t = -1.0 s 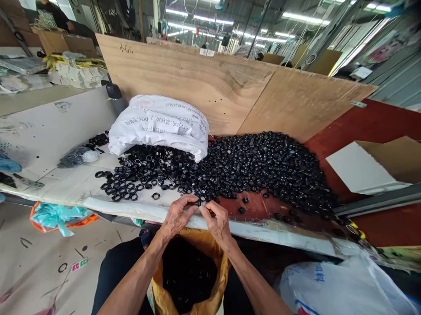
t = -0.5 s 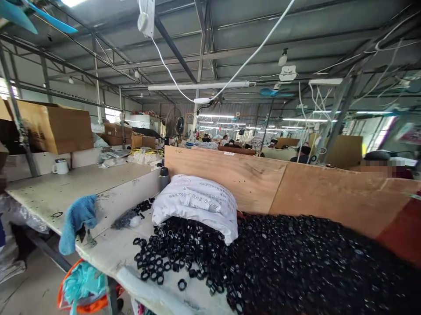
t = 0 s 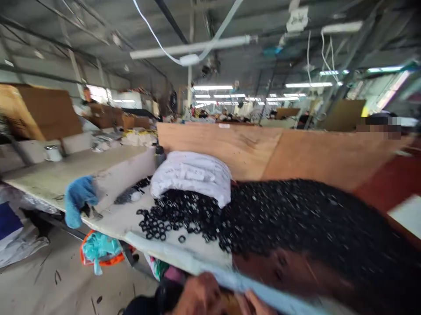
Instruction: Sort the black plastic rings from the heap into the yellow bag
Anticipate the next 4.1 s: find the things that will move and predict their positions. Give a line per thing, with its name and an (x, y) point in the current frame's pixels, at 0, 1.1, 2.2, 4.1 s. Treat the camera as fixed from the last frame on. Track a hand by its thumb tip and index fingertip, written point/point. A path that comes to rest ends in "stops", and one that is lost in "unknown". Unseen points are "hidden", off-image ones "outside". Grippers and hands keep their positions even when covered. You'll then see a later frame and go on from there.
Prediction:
black plastic ring: hidden (245, 257) (230, 250) hidden
left hand: (219, 287)/(219, 284) (222, 250)/(225, 247) (227, 254)/(229, 244) (233, 260)/(232, 252)
right hand: (234, 272)/(234, 278) (246, 259)/(243, 252) (232, 253)/(232, 252) (232, 257)/(233, 257)

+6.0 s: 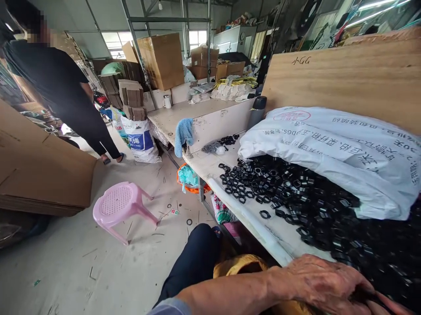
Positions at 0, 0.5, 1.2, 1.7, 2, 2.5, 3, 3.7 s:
black plastic ring: hidden (370, 290) (365, 276) (357, 268) (353, 263) (390, 295) hidden hidden
black plastic ring: hidden hidden hidden hidden hidden hidden outside (394, 309)
left hand: outside/(372, 293) (380, 307)/(396, 306) unknown

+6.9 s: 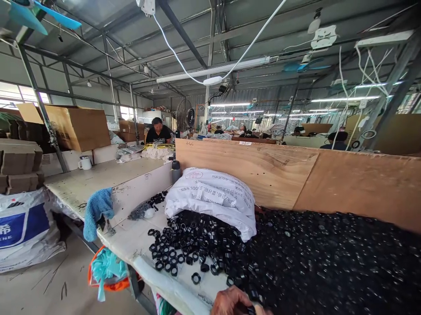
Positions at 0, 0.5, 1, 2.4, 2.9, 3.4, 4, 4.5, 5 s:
black plastic ring: hidden (251, 309) outside hidden hidden hidden hidden hidden hidden
black plastic ring: hidden hidden hidden hidden (288, 314) (281, 307) outside outside (264, 314)

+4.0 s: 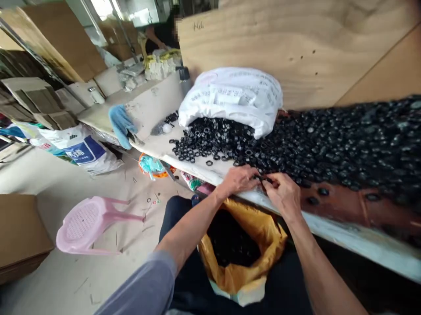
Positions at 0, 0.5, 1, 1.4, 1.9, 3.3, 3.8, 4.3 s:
black plastic ring: (262, 178) (261, 176) (259, 175) (265, 169) (262, 169) hidden hidden hidden
left hand: (262, 182)/(262, 177) (256, 183)/(260, 176) (253, 178)/(258, 171) (260, 173)/(260, 168) (257, 172)/(261, 168) (256, 175)/(259, 170) stops

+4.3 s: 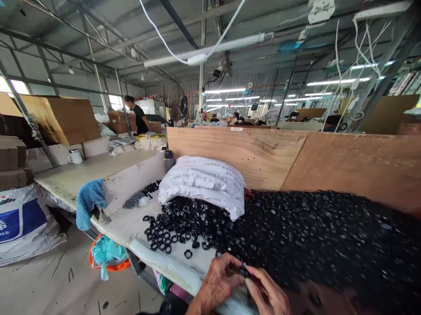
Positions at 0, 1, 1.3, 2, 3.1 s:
black plastic ring: (243, 271) (244, 313) outside hidden hidden
left hand: (242, 276)/(240, 265) outside/(244, 306) outside/(245, 313) (214, 314)/(214, 302) (236, 277)/(239, 266)
right hand: (245, 274)/(241, 268) (251, 309)/outside (251, 313)/outside outside (246, 276)/(244, 270)

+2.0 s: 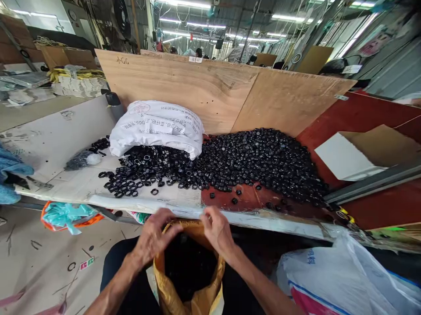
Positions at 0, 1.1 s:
left hand: (178, 224)/(178, 218) (194, 199)/(197, 192)
right hand: (203, 216)/(203, 217) (200, 196)/(200, 193)

